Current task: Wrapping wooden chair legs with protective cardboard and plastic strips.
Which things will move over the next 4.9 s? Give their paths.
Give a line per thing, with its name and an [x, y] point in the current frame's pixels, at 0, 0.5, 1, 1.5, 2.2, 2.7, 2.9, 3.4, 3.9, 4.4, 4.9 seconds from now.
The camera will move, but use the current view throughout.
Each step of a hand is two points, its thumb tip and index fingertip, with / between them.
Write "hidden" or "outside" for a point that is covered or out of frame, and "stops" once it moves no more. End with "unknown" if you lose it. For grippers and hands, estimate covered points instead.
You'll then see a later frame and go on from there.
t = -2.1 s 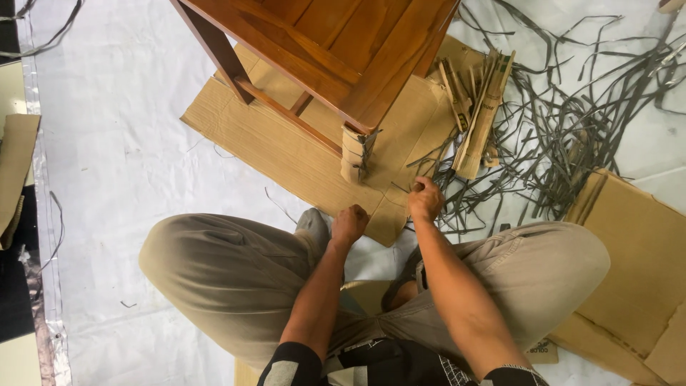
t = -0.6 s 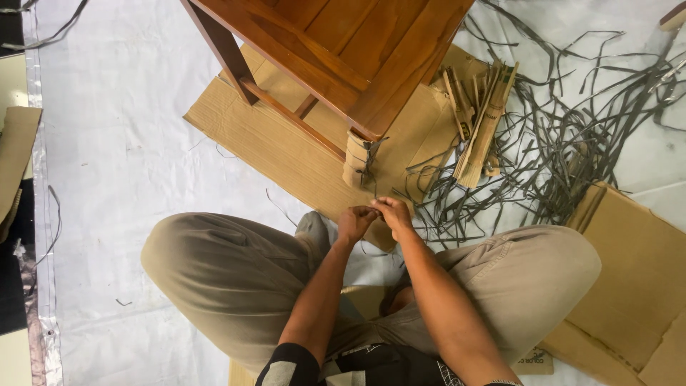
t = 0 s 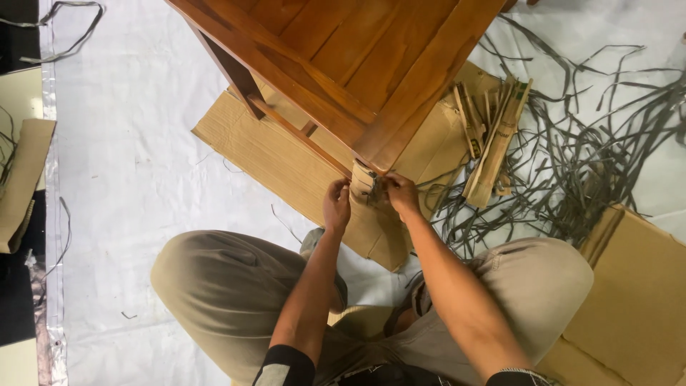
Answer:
short black plastic tie strip: [382, 180] hidden hidden hidden [349, 175] [349, 182] [344, 188] [365, 198] [352, 201] [362, 213] [357, 210]
left hand: [345, 189]/[348, 181] [351, 197]/[344, 165] [344, 171]/[343, 168] [344, 171]/[338, 162] [348, 176]/[345, 167] [346, 185]/[346, 181] [339, 193]/[338, 192] [348, 206]/[346, 205] [355, 209]/[353, 211] [365, 223]/[365, 222] [362, 212]/[361, 214]
right hand: [385, 179]/[383, 178] [381, 184]/[383, 177] [378, 180]/[383, 173] [382, 174]/[387, 182] [382, 183]/[389, 184] [381, 183]/[387, 183] [381, 182]/[385, 186] [381, 204]/[381, 200] [374, 214]/[374, 213] [373, 217]/[372, 217] [361, 225]/[360, 222]

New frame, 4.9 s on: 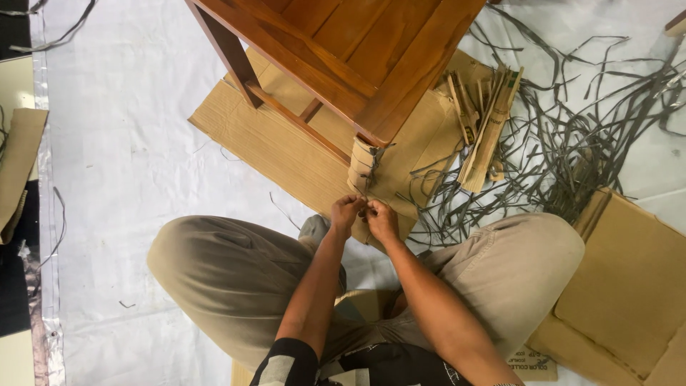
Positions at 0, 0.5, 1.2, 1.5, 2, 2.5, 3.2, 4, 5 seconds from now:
left hand: [364, 198]/[364, 199] [368, 200]/[364, 200] [359, 201]/[359, 200] [360, 201]/[359, 202] [351, 185]/[355, 190] [358, 191]/[358, 191] [359, 199]/[358, 194] stops
right hand: [364, 211]/[362, 208] [361, 194]/[364, 193] [361, 199]/[361, 195] [367, 200]/[360, 195] [366, 197]/[364, 193] [365, 197]/[366, 193] [365, 200]/[361, 195] [381, 185]/[384, 183] [368, 195]/[367, 188]

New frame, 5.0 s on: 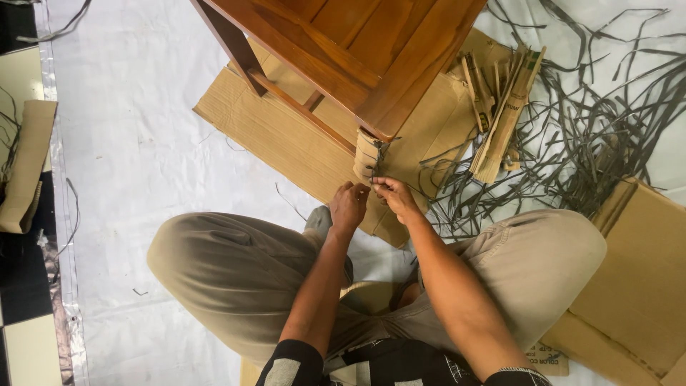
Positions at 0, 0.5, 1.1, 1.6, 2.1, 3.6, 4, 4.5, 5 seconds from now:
left hand: [366, 194]/[368, 192] [368, 189]/[368, 189] [363, 184]/[364, 186] [365, 183]/[365, 184] [366, 184]/[367, 184] [357, 184]/[359, 183] [356, 179]/[358, 180] [360, 179]/[362, 181] [355, 177]/[359, 176]

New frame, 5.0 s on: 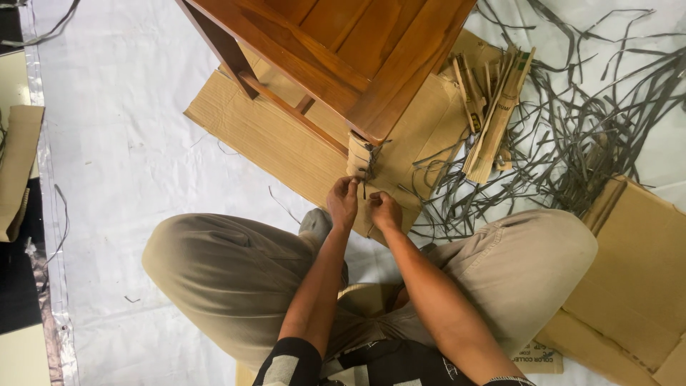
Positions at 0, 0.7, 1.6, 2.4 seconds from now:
left hand: [354, 181]/[357, 180] [357, 205]/[356, 203] [354, 202]/[355, 201] [350, 200]/[352, 199]

